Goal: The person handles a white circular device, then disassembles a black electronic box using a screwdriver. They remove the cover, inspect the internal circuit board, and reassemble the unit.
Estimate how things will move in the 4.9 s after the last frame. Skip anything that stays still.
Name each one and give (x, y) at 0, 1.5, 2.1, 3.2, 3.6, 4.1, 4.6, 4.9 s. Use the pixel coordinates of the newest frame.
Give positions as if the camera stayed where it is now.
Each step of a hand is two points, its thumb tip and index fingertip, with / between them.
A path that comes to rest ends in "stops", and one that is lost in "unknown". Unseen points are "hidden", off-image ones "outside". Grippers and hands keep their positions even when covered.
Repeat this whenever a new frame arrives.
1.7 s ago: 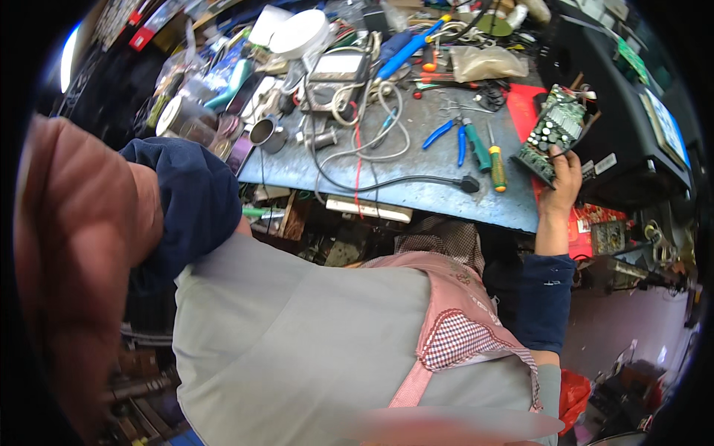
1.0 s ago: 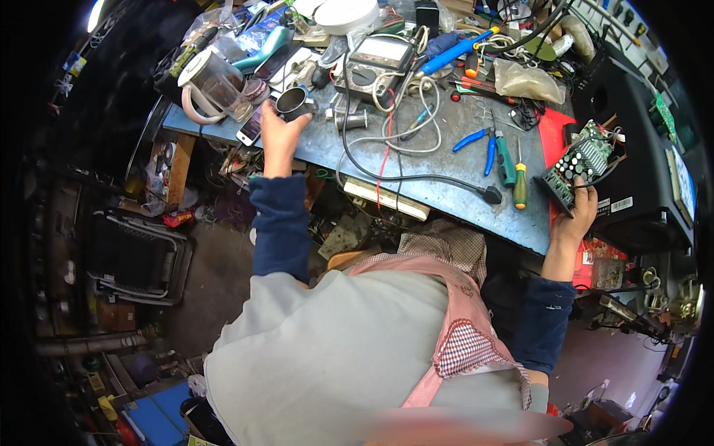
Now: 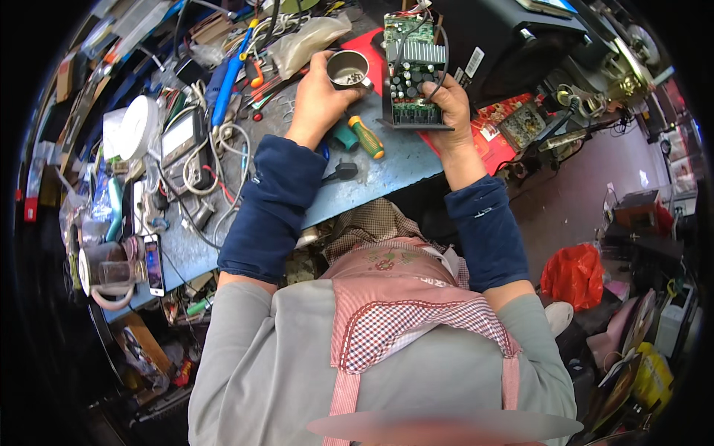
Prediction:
green circuit board with heatsink and black panel: (414, 69) (447, 66) (455, 64) (418, 75) (421, 80) (426, 83) (434, 81) (443, 84)
teal-handled screwdriver: (345, 136) hidden (308, 105) (470, 118) (471, 127) (472, 133) (474, 135) (496, 135)
left hand: (363, 92)/(335, 58) (448, 105)/(420, 85) (460, 108)/(416, 82) (426, 91)/(410, 67) (366, 93)/(347, 40) (352, 89)/(350, 48) (428, 96)/(396, 69) (433, 105)/(404, 78)
right hand: (426, 84)/(417, 73) (323, 121)/(300, 108) (336, 123)/(346, 111) (447, 121)/(454, 118) (445, 127)/(454, 125) (447, 133)/(456, 127) (449, 139)/(457, 131) (473, 153)/(482, 108)

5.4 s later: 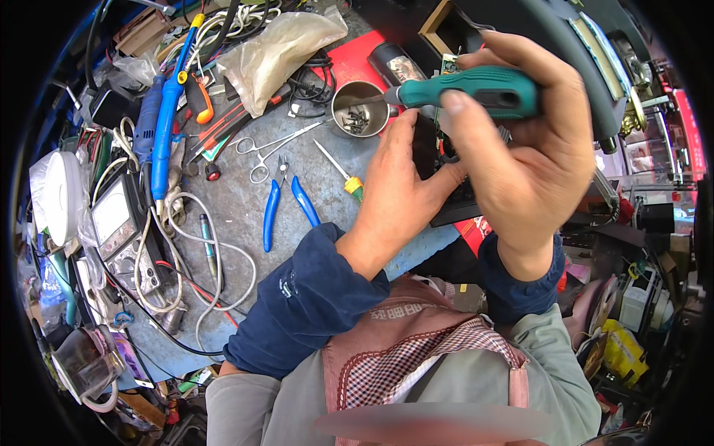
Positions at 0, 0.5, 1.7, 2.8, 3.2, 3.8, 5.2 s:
green circuit board with heatsink and black panel: (444, 145) (451, 208) (452, 206) (446, 132) (444, 134) (445, 129) (449, 119)
teal-handled screwdriver: (457, 94) (422, 91) (426, 95) (567, 168) (550, 165) (545, 168) (557, 227)
left hand: (465, 165)/(423, 116) (461, 162)/(443, 114) (457, 158)/(436, 118) (370, 99)/(407, 96) (379, 102)/(414, 104) (381, 103)/(408, 104) (443, 161)/(436, 108)
right hand: (463, 98)/(498, 35) (419, 95)/(409, 42) (429, 102)/(423, 51) (553, 169)/(609, 124) (537, 170)/(587, 123) (538, 173)/(583, 126) (523, 208)/(627, 208)

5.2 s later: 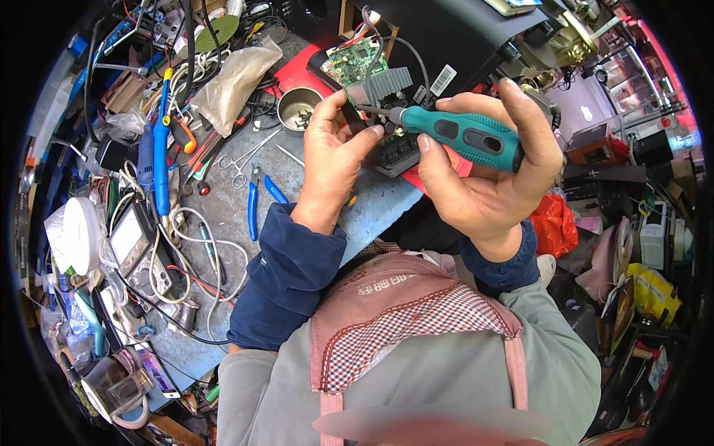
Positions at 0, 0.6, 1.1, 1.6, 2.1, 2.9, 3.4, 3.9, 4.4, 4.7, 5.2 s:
green circuit board with heatsink and black panel: (375, 95) (373, 92) (369, 90) (370, 89) (371, 88) (367, 86) (373, 90) (376, 90) (350, 105) (356, 70) (356, 70)
small metal cup of screws: (298, 109) (298, 109) (298, 109) (298, 109) (298, 109) (298, 109) (298, 109) (298, 109) (298, 109) (301, 109) (293, 93)
teal-handled screwdriver: (452, 133) (434, 128) (421, 125) (430, 127) (431, 131) (419, 125) (432, 121) (415, 134) (401, 84) (398, 83) (379, 108)
left hand: (380, 130)/(363, 90) (378, 129)/(361, 90) (376, 129)/(361, 89) (377, 127)/(362, 88) (378, 125)/(362, 87) (379, 124)/(363, 86) (382, 124)/(365, 86) (381, 124)/(364, 88) (364, 122)/(345, 85) (297, 124)/(273, 77) (291, 116)/(281, 70)
right hand: (428, 134)/(501, 81) (410, 131)/(473, 79) (399, 127)/(459, 72) (403, 121)/(479, 73) (398, 126)/(477, 73) (389, 124)/(459, 61) (395, 120)/(486, 61) (402, 132)/(484, 96) (390, 83)/(455, 60) (376, 90)/(454, 58) (349, 114)/(428, 75)

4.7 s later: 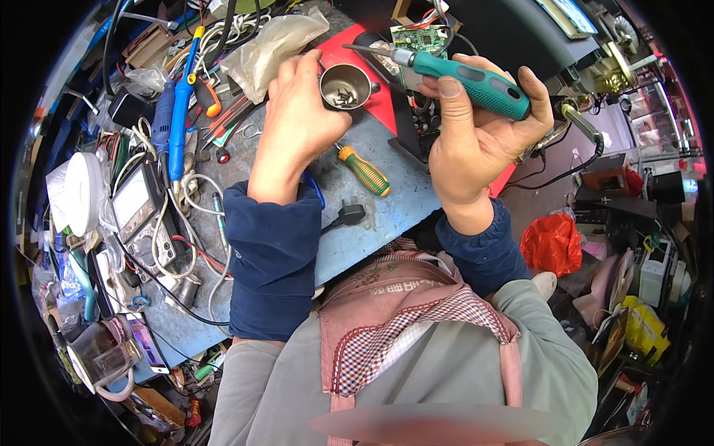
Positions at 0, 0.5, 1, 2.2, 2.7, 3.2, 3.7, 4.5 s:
small metal cup of screws: (345, 87) (341, 69) (340, 53) (352, 58) (352, 59) (338, 92) (345, 94) (345, 94)
teal-handled screwdriver: (463, 80) (446, 101) (438, 102) (415, 95) (423, 98) (444, 98) (455, 97) (461, 81)
left hand: (337, 102)/(319, 49) (333, 92)/(330, 42) (341, 80)/(329, 32) (340, 86)/(337, 31) (341, 87)/(337, 32) (347, 109)/(332, 59) (337, 74)/(331, 64) (314, 59)/(327, 56)
right hand: (439, 82)/(523, 69) (408, 101)/(504, 80) (406, 102)/(488, 74) (384, 100)/(438, 66) (398, 98)/(461, 70) (410, 97)/(503, 77) (421, 96)/(518, 74) (448, 80)/(520, 59)

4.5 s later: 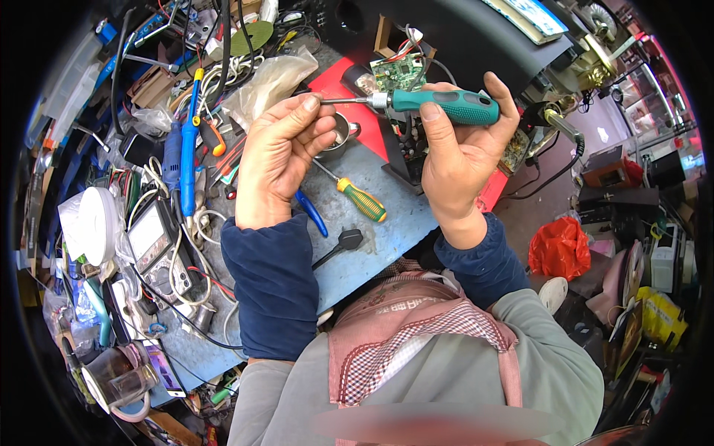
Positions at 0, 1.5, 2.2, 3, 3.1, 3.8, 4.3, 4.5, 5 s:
green circuit board with heatsink and black panel: (407, 111) (420, 121) (420, 120) (420, 118) (421, 118) (420, 117) (418, 115) (417, 114) (410, 111)
teal-handled screwdriver: (437, 106) (552, 169) (537, 152) (538, 146) (535, 142) (528, 138) (528, 134) (522, 130) (545, 192)
left hand: (304, 99)/(316, 95) (409, 157)/(392, 102) (410, 158)/(393, 104) (411, 157)/(393, 103) (412, 157)/(394, 103) (414, 154)/(394, 102) (413, 154)/(393, 102) (411, 151)/(392, 100) (399, 138)/(374, 98)
right hand: (424, 107)/(490, 75) (502, 150)/(574, 147) (483, 138)/(540, 117) (481, 130)/(543, 87) (485, 129)/(546, 88) (467, 126)/(537, 79) (473, 120)/(535, 74) (463, 123)/(526, 71) (503, 175)/(558, 187)

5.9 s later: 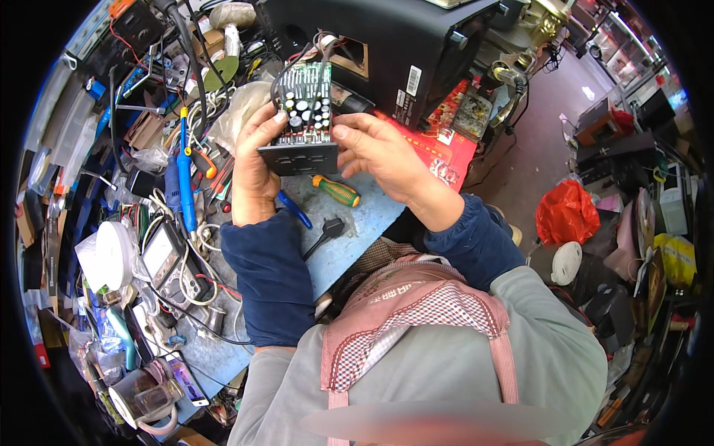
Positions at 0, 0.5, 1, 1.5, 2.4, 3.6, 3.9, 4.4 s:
green circuit board with heatsink and black panel: (303, 117) (306, 115) (286, 95) (288, 98) (307, 95) (303, 95) (294, 98) (289, 99)
teal-handled screwdriver: (422, 143) (399, 148) stops
left hand: (279, 114)/(291, 97) (245, 101)/(259, 101) (192, 119)/(231, 108) (237, 114)/(239, 98) (301, 122)/(259, 92) (270, 114)/(252, 97) (245, 111)/(245, 100) (245, 114)/(259, 111)
right hand: (336, 127)/(328, 126) (321, 132)/(311, 128) (285, 125)/(287, 111) (294, 123)/(288, 113) (300, 124)/(290, 109) (297, 126)/(289, 113) (293, 126)/(288, 121) (298, 117)/(292, 123)

